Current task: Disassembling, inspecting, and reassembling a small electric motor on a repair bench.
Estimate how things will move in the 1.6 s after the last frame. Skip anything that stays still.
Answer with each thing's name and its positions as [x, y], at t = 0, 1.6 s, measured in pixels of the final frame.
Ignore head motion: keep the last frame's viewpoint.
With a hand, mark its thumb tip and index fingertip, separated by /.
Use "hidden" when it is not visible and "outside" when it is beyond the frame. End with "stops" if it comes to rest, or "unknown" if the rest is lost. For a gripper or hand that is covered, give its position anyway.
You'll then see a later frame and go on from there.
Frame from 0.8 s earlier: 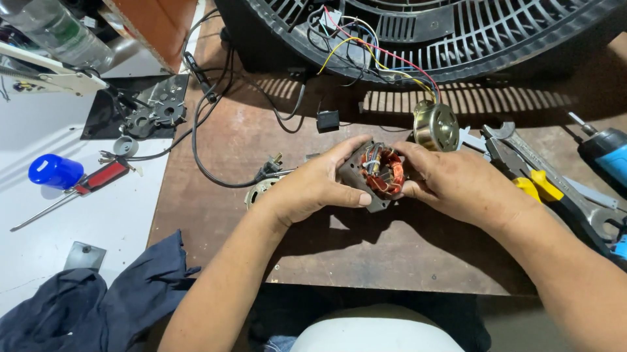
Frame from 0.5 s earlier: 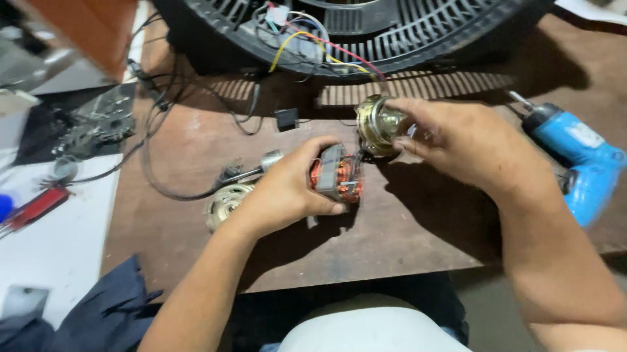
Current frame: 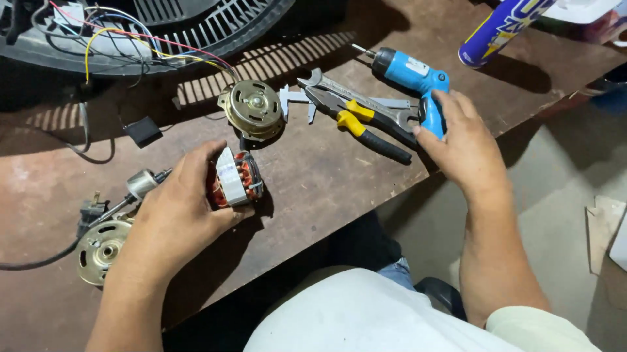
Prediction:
motor stator with copper windings: [233, 178] [220, 173]
blue cordless screwdriver: [421, 83] [415, 60]
right hand: [417, 130]/[435, 91] [437, 38]/[413, 25]

